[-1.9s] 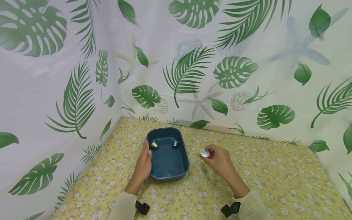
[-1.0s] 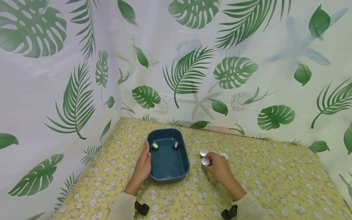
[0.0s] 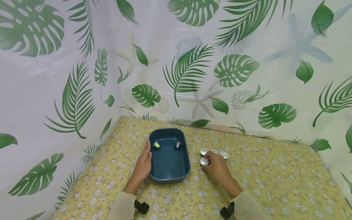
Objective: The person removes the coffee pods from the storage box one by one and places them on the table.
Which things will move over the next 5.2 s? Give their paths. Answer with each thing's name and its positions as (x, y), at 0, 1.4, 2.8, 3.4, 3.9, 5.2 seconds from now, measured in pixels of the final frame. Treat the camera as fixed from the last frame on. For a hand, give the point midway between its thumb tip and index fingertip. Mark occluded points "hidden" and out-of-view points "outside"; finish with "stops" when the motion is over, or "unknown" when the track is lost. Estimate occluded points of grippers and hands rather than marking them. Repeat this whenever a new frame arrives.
right hand: (206, 158) (212, 157) (193, 148) (182, 145) (174, 140) (166, 135)

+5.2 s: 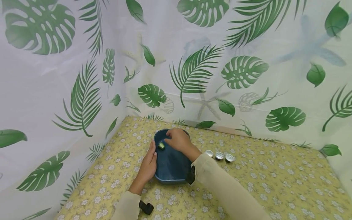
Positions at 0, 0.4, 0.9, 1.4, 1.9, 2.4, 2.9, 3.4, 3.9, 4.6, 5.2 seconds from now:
green coffee pod with silver foil lid: (162, 145) (162, 145) (162, 145) (161, 146) (162, 145) (161, 144) (161, 143) (163, 141) (168, 141) (184, 145) (195, 151)
right hand: (171, 135) (169, 136) (168, 137) (166, 139) (167, 140) (167, 143) (170, 143) (172, 139) (173, 137) (187, 143) (197, 148)

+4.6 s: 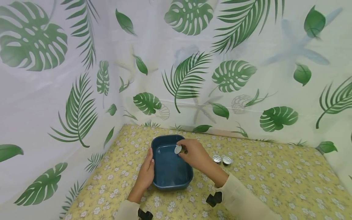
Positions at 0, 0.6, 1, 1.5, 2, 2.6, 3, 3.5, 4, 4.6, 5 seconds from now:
green coffee pod with silver foil lid: (179, 149) (190, 154) (196, 159) (207, 163) (215, 166) (219, 169) (220, 169) (218, 170) stops
right hand: (182, 147) (192, 151) (199, 155) (208, 159) (216, 162) (220, 165) (221, 166) (219, 166) stops

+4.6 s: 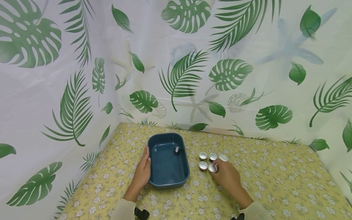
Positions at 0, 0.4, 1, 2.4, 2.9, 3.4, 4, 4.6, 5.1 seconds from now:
right hand: (214, 163) (213, 164) (215, 164) (212, 163) (201, 155) (192, 151) (185, 150) (177, 149) (175, 148)

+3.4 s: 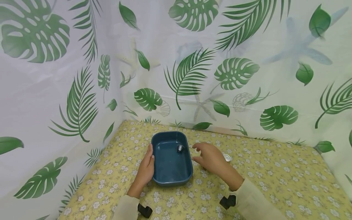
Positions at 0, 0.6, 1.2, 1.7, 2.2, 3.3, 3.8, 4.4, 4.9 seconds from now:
dark gray coffee pod with silver foil lid: (180, 148) (180, 148) (180, 148) (180, 148) hidden hidden hidden hidden (174, 158)
right hand: (196, 149) (188, 148) (181, 147) (179, 146) (179, 145) (179, 152) stops

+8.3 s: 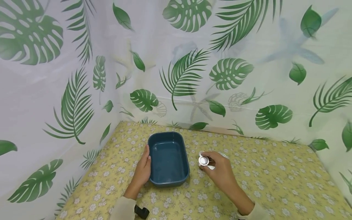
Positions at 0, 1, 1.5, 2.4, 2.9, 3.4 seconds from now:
dark gray coffee pod with silver foil lid: (204, 161) (221, 164) (225, 167) (224, 170) stops
right hand: (204, 157) (221, 159) (224, 162) stops

